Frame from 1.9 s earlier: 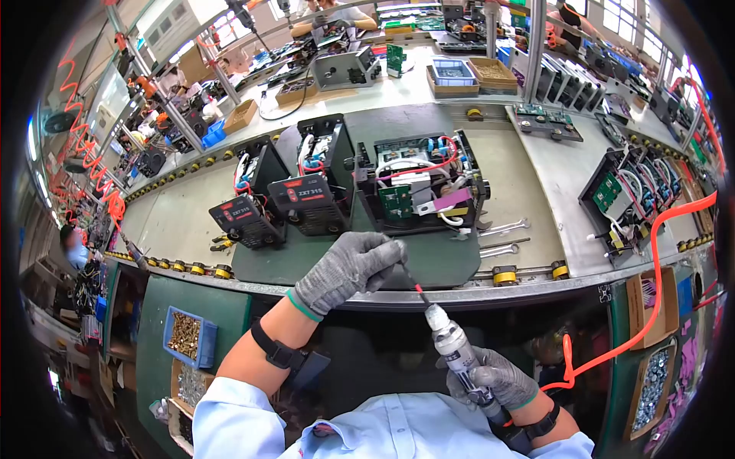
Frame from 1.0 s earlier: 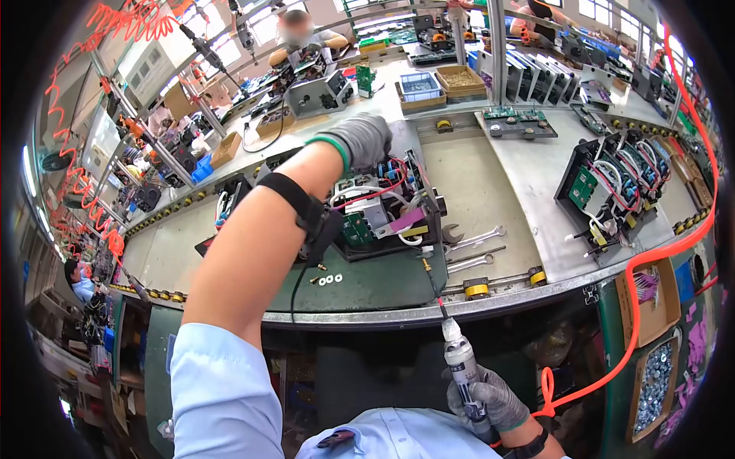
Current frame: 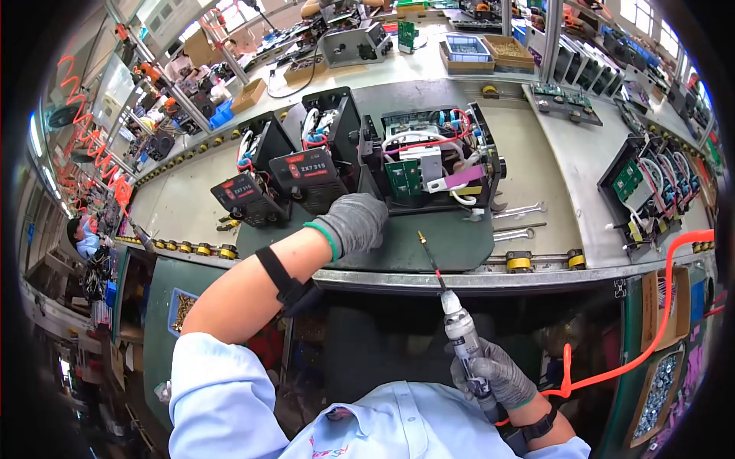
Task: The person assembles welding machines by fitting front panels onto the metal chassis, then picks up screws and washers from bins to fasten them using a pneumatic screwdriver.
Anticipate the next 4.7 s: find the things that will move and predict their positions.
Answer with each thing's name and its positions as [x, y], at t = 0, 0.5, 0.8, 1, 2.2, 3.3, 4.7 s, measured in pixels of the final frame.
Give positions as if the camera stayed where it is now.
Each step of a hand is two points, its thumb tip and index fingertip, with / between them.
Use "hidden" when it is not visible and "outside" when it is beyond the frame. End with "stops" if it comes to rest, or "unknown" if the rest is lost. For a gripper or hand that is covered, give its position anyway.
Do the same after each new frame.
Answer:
pneumatic screwdriver: [462, 333] [447, 330] [445, 331] [452, 337] [482, 335] [476, 301] [447, 286]
open black welding machine: [430, 161] [430, 161] [430, 161] [430, 161] [434, 148] [442, 171] [447, 170]
brass screw: [421, 238] [401, 235] [399, 233] [406, 235] hidden [468, 200] [447, 172]
small white washer: [385, 226] [392, 220] [395, 225] [403, 229] hidden hidden hidden
left hand: [377, 237]/[368, 226] [385, 229]/[377, 225] [390, 229]/[386, 223] [404, 230]/[397, 230] [479, 172]/[455, 171] [464, 165]/[454, 141] [501, 149]/[468, 127]
right hand: [479, 363]/[456, 350] [457, 361]/[440, 346] [456, 359]/[436, 346] [466, 370]/[440, 352] [491, 367]/[468, 349] [474, 325]/[462, 321] [456, 306]/[418, 307]

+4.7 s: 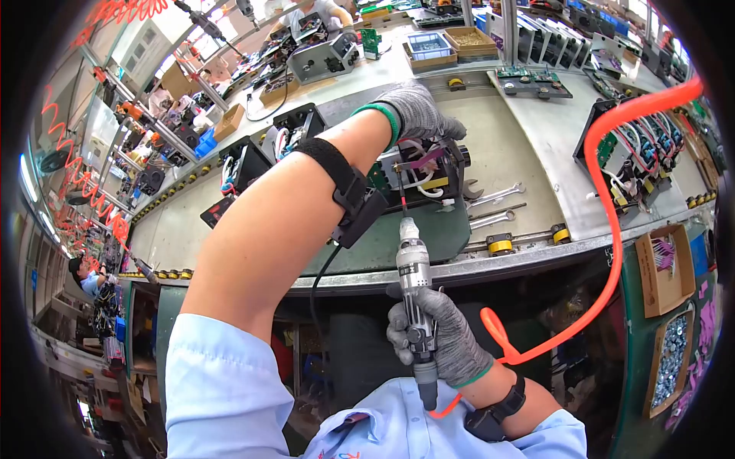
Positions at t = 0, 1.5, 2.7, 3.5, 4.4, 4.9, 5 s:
pneumatic screwdriver: [415, 275] [421, 287] [433, 310] [354, 184] [390, 312] [363, 311] [360, 311]
open black welding machine: [413, 166] [395, 159] [401, 122] stops
open black welding machine: [293, 135] [293, 135] [290, 168] [311, 161] stops
brass screw: hidden [328, 241] [328, 241] [328, 241] [312, 239] [302, 238] [299, 239]
left hand: [456, 136]/[425, 122] [340, 162]/[313, 172] [288, 189]/[261, 177] [271, 134]/[266, 144] [332, 246]/[331, 237] [293, 231]/[302, 246] [291, 233]/[302, 248]
right hand: [424, 293]/[392, 299] [450, 290]/[406, 308] [438, 341]/[425, 323] [345, 199]/[346, 193] [387, 336]/[389, 322] [362, 340]/[369, 329] [360, 340]/[368, 330]

